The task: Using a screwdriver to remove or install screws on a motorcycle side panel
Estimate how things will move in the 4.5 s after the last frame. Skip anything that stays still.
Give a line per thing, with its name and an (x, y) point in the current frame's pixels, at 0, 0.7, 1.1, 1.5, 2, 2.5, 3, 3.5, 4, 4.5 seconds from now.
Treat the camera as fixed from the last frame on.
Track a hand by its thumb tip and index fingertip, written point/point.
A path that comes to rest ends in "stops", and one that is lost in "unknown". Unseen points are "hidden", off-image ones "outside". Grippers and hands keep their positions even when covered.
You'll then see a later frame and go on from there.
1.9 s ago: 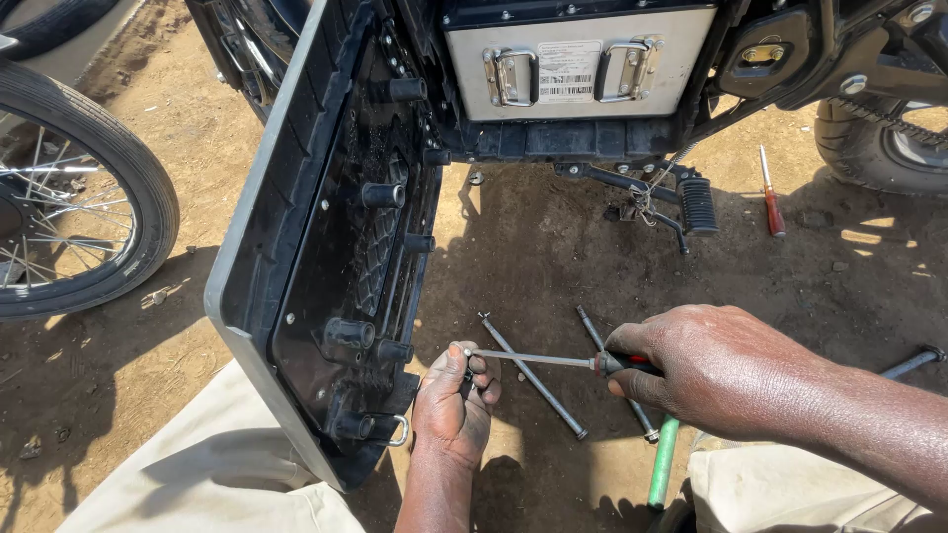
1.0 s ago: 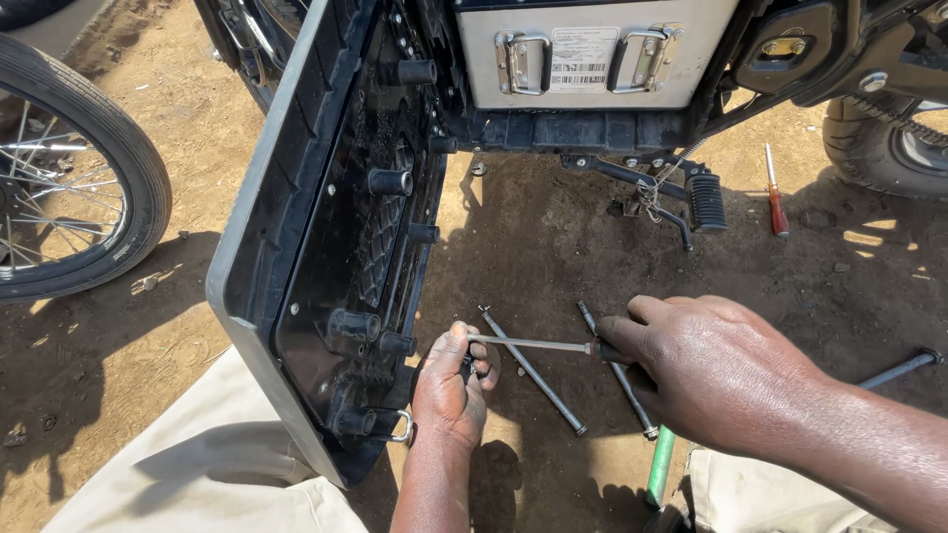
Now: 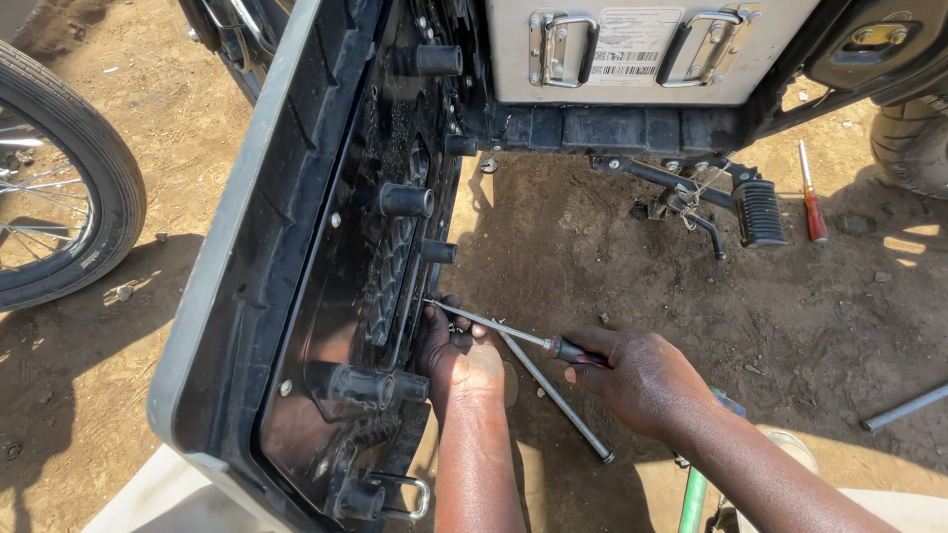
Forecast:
red and black handled screwdriver: (552, 345) (555, 330) stops
left hand: (435, 307)/(433, 306) (435, 306)/(431, 306) (439, 308)/(434, 309) (440, 308)/(433, 309) (437, 308)/(435, 303) (439, 307)/(434, 305) (587, 336)/(578, 318) (598, 328)/(589, 319) (595, 329)/(588, 311) (572, 324)/(563, 322)
right hand: (569, 374)/(559, 343) (630, 331)/(625, 336) (630, 351)/(615, 322) (624, 349)/(615, 318) (621, 322)/(627, 325) (617, 314)/(618, 320) (622, 337)/(617, 330) (649, 314)/(639, 369) (642, 312)/(640, 356) (622, 332)/(629, 349)

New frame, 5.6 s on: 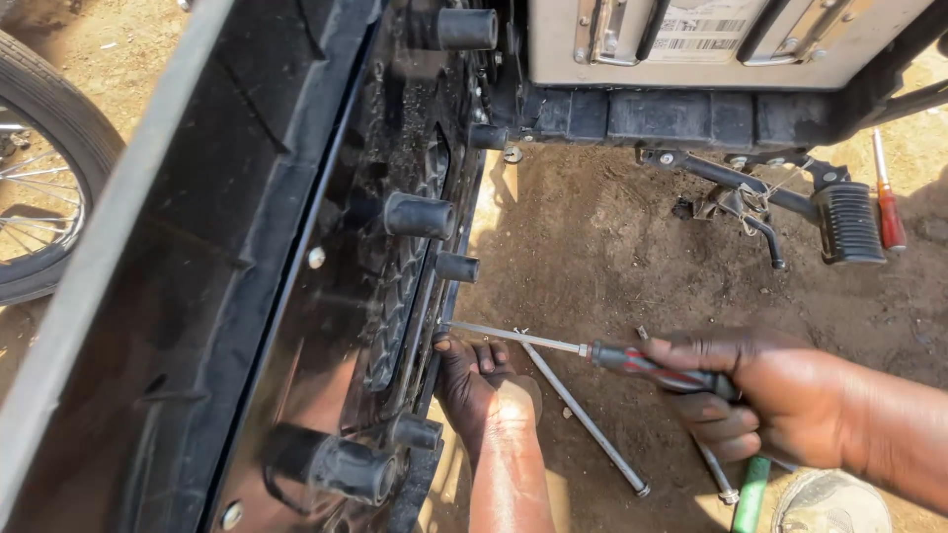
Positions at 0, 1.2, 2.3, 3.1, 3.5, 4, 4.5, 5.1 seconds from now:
red and black handled screwdriver: (590, 351) (573, 351) (570, 364) (728, 257) (736, 205) (710, 217) (684, 210) (648, 223)
handful of small silver screws: hidden hidden hidden (556, 324) (545, 280) (531, 220) (533, 212) (516, 225)
left hand: (455, 332)/(449, 347) (444, 333)/(462, 365) (447, 337)/(469, 365) (556, 313)/(545, 286) (511, 204)/(540, 206) (514, 181)/(538, 179) (526, 171)/(543, 180) (501, 177)/(516, 191)
right hand: (645, 367)/(625, 362) (622, 393)/(573, 358) (575, 366)/(602, 384) (735, 263)/(733, 279) (741, 207)/(771, 238) (714, 219)/(727, 238) (689, 214)/(710, 231) (713, 253)/(687, 237)

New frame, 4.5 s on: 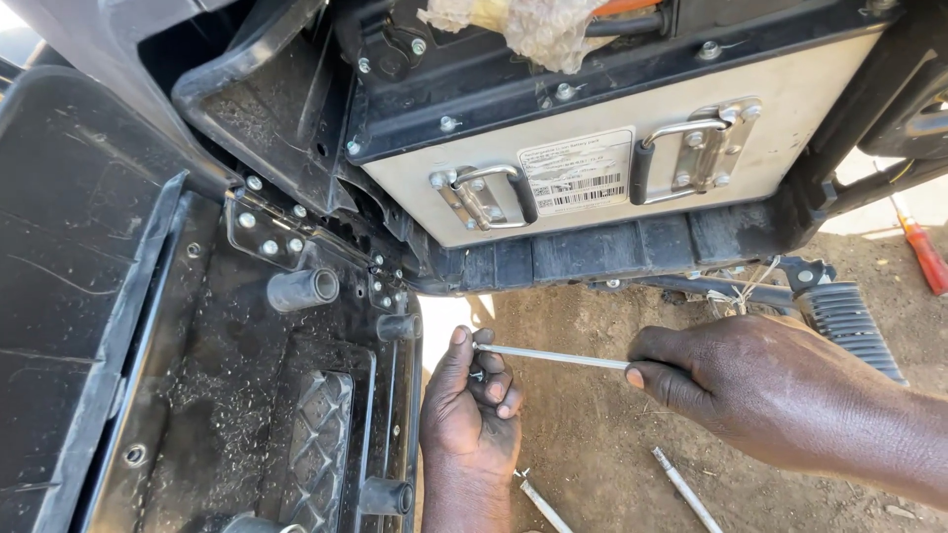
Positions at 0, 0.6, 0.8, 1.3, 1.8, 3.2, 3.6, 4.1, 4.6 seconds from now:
red and black handled screwdriver: (630, 367) (596, 382) (583, 368) (562, 349) (555, 343) (550, 335) (549, 333) (548, 338) (544, 343)
handful of small silver screws: (477, 376) (467, 387) (457, 380) (446, 356) (444, 355) hidden hidden hidden hidden
small silver screw: (476, 346) (458, 354) (444, 352) (428, 337) (426, 336) hidden hidden hidden hidden
left hand: (460, 334)/(482, 337) (441, 338)/(461, 349) (426, 343)/(443, 335) (424, 338)/(422, 322) (419, 338)/(423, 325) (578, 314)/(572, 341) (591, 330)/(581, 323) (579, 329)/(575, 332) (571, 330)/(571, 329)
right hand: (633, 377)/(667, 386) (679, 413)/(643, 395) (647, 389)/(600, 371) (619, 374)/(575, 345) (617, 366)/(580, 334) (666, 347)/(646, 334) (654, 371)/(646, 304) (654, 383)/(651, 310) (657, 379)/(637, 316)

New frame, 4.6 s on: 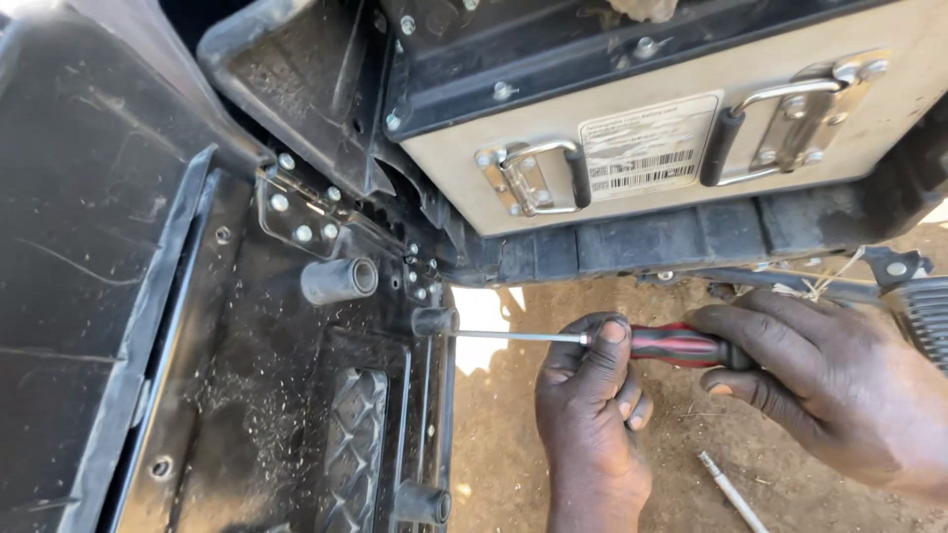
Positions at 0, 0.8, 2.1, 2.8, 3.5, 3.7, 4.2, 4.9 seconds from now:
red and black handled screwdriver: (590, 339) (615, 347) (604, 349) (595, 352) (600, 353) (592, 335) (591, 353) (593, 335)
left hand: (621, 326)/(619, 325) (611, 343)/(607, 337) (444, 364)/(486, 393) (449, 362)/(484, 393) (464, 358)/(506, 393) (447, 367)/(482, 400) stops
right hand: (722, 382)/(697, 311) (674, 343)/(673, 356) (642, 362)/(615, 325) (637, 348)/(621, 312) (656, 349)/(631, 329) (632, 348)/(624, 316) (614, 352)/(581, 313) (615, 356)/(580, 321)

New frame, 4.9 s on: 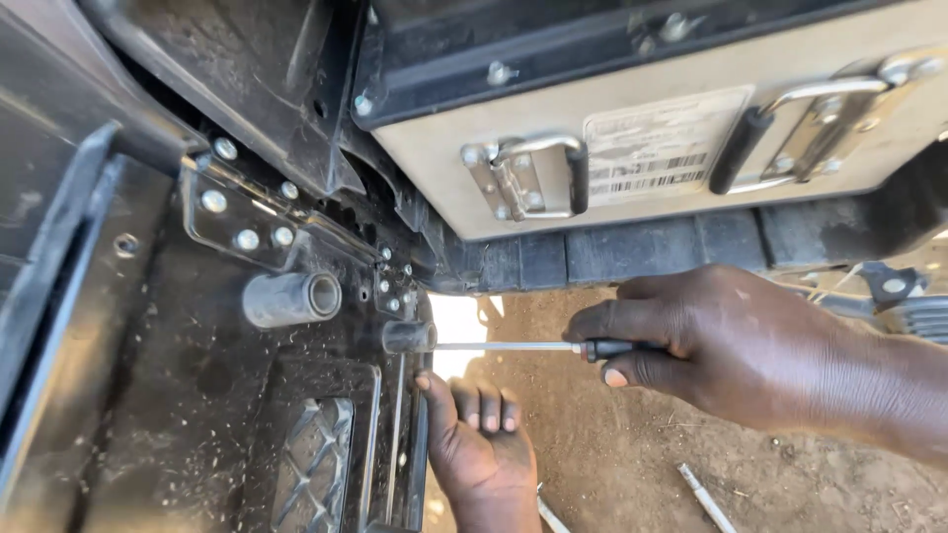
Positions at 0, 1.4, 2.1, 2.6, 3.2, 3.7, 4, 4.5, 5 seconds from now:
red and black handled screwdriver: (584, 348) (745, 432) (740, 429) (716, 417) (725, 447) (671, 356) (618, 327) (586, 305) (580, 301)
handful of small silver screws: hidden (533, 416) (541, 410) (537, 410) (535, 395) (476, 346) (444, 342) (427, 335) (430, 337)
small silver screw: hidden (522, 376) (522, 366) (523, 368) (524, 351) (445, 294) (401, 293) (375, 292) (373, 290)
left hand: (422, 377)/(458, 412) (511, 373)/(518, 358) (511, 364)/(514, 355) (509, 362)/(510, 356) (510, 338)/(510, 325) (434, 296)/(443, 297) (396, 296)/(408, 286) (393, 296)/(388, 288) (384, 294)/(388, 284)
right hand: (608, 372)/(569, 333) (784, 469)/(726, 405) (776, 468)/(721, 401) (776, 472)/(713, 404) (780, 482)/(761, 468) (770, 424)/(748, 347) (707, 375)/(678, 326) (665, 344)/(637, 296) (658, 333)/(628, 286)

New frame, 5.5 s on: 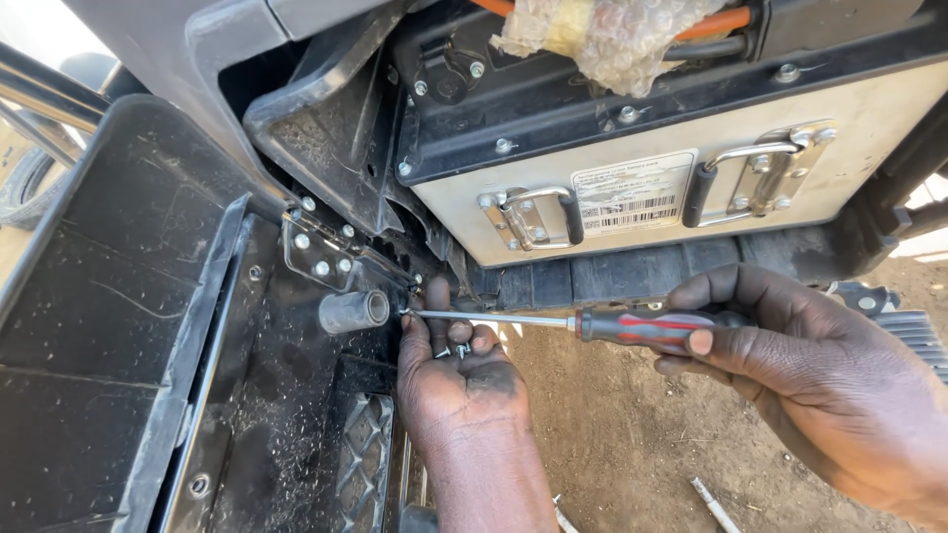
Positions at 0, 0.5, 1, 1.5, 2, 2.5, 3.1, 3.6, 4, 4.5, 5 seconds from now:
red and black handled screwdriver: (578, 324) (579, 333) (580, 322) (577, 318) (581, 343) (547, 360) (586, 320) (575, 311) (580, 306) (576, 299) (579, 308)
right hand: (694, 335)/(676, 307) (680, 340)/(661, 329) (701, 312)/(659, 303) (695, 331)/(676, 291) (683, 408)/(678, 335) (622, 419)/(601, 410) (671, 349)/(652, 314) (666, 339)/(639, 273) (701, 307)/(673, 272) (699, 289)/(657, 249) (714, 307)/(678, 272)

